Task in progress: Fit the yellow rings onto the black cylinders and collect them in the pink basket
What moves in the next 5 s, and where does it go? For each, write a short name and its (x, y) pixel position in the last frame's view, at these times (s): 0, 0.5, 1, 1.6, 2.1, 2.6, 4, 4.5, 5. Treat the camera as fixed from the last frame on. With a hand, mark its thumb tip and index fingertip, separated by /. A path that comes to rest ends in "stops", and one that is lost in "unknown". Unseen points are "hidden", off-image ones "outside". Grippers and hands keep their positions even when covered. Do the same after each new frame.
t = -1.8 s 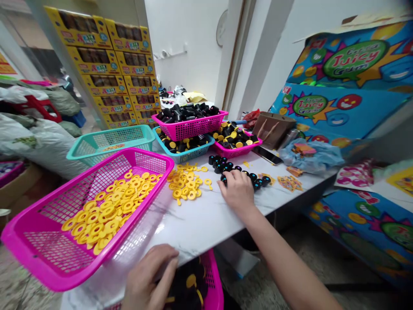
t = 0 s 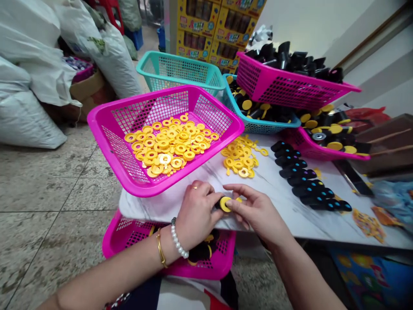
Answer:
black cylinder with blue tip: (219, 205) (221, 204) (224, 206) (225, 207) (225, 207) hidden (234, 223) (237, 221) (205, 247)
yellow ring with tab: (226, 204) (226, 202) (227, 201) (233, 207) (232, 207) (233, 207) (237, 221) (241, 220) (208, 242)
left hand: (227, 209)/(225, 201) (227, 211)/(223, 205) (232, 218)/(233, 206) (229, 212)/(224, 207) (227, 211)/(223, 207) (235, 201)/(234, 215) (254, 239)/(244, 221) (253, 233)/(240, 220) (204, 257)/(215, 244)
right hand: (226, 200)/(223, 188) (226, 198)/(227, 198) (230, 198)/(230, 196) (237, 199)/(238, 202) (235, 200)/(237, 203) (234, 198)/(237, 204) (253, 215)/(250, 223) (241, 217)/(240, 207) (267, 219)/(262, 213)

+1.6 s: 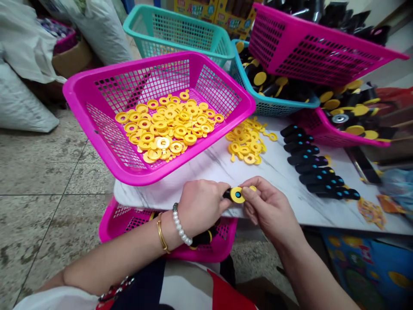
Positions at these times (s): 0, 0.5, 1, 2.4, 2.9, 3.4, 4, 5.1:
black cylinder with blue tip: (229, 195) (229, 194) hidden (238, 211) (240, 209) (207, 234) hidden hidden
yellow ring with tab: (237, 195) (237, 195) (238, 195) (242, 209) (246, 208) (210, 229) hidden hidden
black cylinder with blue tip: hidden hidden hidden hidden hidden hidden (336, 198) (224, 184)
left hand: (233, 200)/(227, 194) (231, 199)/(227, 195) (241, 190)/(239, 203) (261, 229)/(249, 209) (258, 222)/(243, 208) (205, 244)/(217, 231) (242, 209)/(232, 201) (224, 191)/(229, 183)
right hand: (243, 187)/(244, 189) (241, 188)/(243, 191) (240, 185)/(242, 191) (260, 204)/(255, 211) (246, 206)/(245, 195) (276, 209)/(269, 202) (328, 193)/(336, 191) (272, 147)/(274, 143)

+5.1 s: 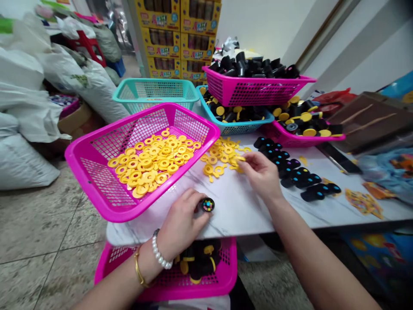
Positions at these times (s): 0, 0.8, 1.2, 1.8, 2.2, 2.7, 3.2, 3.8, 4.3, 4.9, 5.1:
black cylinder with blue tip: (206, 205) (206, 208) (207, 204) (208, 209) (209, 209) (211, 208) (191, 254) hidden hidden hidden hidden
yellow ring with tab: (239, 160) (210, 204) (210, 203) (213, 205) (214, 206) (213, 205) (197, 251) hidden hidden hidden hidden
bunch of black cylinders: hidden hidden hidden hidden hidden hidden hidden (320, 186) (320, 186) (306, 186) (306, 187)
left hand: (208, 212)/(211, 203) (216, 213)/(216, 212) (215, 205)/(215, 196) (217, 215)/(214, 207) (215, 214)/(215, 204) (215, 214)/(215, 210) (194, 262)/(197, 248) (251, 216)/(242, 206) (281, 208)/(273, 193) (298, 198)/(286, 181) (298, 200)/(286, 182)
right hand: (239, 163)/(240, 159) (209, 199)/(212, 200) (209, 197)/(214, 200) (210, 207)/(213, 201) (212, 207)/(219, 197) (208, 204)/(217, 200) (193, 273)/(197, 256) (243, 177)/(243, 173) (377, 181)/(359, 179) (333, 174)/(322, 178) (339, 176)/(327, 174)

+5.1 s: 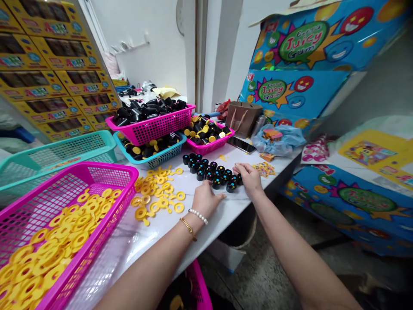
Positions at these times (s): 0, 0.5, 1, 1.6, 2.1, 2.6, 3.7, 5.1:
bunch of black cylinders: (226, 181) (221, 185) (220, 186) (189, 203) stops
yellow ring with tab: hidden hidden hidden hidden hidden (147, 242) (157, 260) hidden
left hand: (224, 195)/(213, 184) (230, 199)/(216, 186) (231, 202)/(217, 185) (200, 219)/(188, 201) (144, 218)/(143, 203) (148, 249)/(148, 233) (158, 267)/(160, 249) unknown
right hand: (236, 163)/(234, 164) (226, 173)/(226, 174) (223, 176)/(223, 175) (191, 189)/(191, 186) (207, 185)/(206, 185) (183, 253)/(178, 238) (159, 255)/(169, 251) (173, 255)/(171, 259)

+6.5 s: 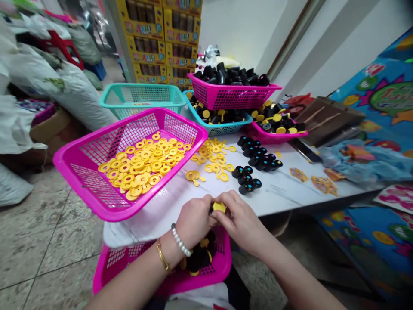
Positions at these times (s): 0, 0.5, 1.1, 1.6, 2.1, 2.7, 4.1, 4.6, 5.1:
black cylinder with blue tip: (214, 209) (202, 256) hidden hidden hidden hidden hidden hidden hidden
yellow ring with tab: (219, 208) (200, 250) hidden hidden hidden hidden hidden hidden hidden
black cylinder with blue tip: hidden hidden (231, 194) (232, 203) (217, 207) (219, 210) hidden hidden hidden
yellow ring with tab: hidden (196, 179) (253, 211) (258, 210) (224, 206) (223, 206) hidden hidden hidden
black cylinder with blue tip: hidden hidden hidden hidden hidden hidden (242, 172) (238, 170) (219, 202)
yellow ring with tab: hidden hidden (191, 180) (191, 180) (191, 180) (191, 180) (230, 205) (238, 205) (221, 201)
left hand: (215, 216)/(213, 209) (188, 181)/(196, 176) (242, 210)/(236, 195) (236, 208)/(233, 200) (223, 215)/(222, 208) (228, 216)/(225, 204) (232, 203)/(231, 207) (234, 176)/(236, 168) (217, 209)/(223, 200)
right hand: (218, 211)/(214, 206) (204, 254)/(202, 241) (254, 212)/(253, 212) (262, 206)/(261, 206) (223, 197)/(228, 202) (226, 200)/(230, 202) (237, 207)/(234, 201) (244, 206)/(240, 204) (224, 197)/(224, 197)

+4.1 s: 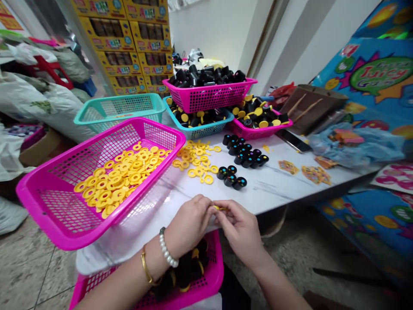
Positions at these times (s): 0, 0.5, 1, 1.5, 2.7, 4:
black cylinder with blue tip: (221, 173) (219, 170) (198, 209) (197, 208) (200, 211) (196, 211)
yellow ring with tab: (215, 208) (224, 208) (205, 206) (209, 209) (207, 208) (206, 201)
left hand: (212, 207)/(213, 212) (217, 177)/(219, 168) (200, 216)/(205, 205) (200, 215)/(204, 209) (207, 212)/(207, 205) (206, 212)/(200, 208)
right hand: (218, 211)/(214, 205) (226, 209)/(224, 207) (203, 203)/(206, 202) (204, 201)/(209, 204) (203, 202)/(209, 203) (199, 208)/(203, 206)

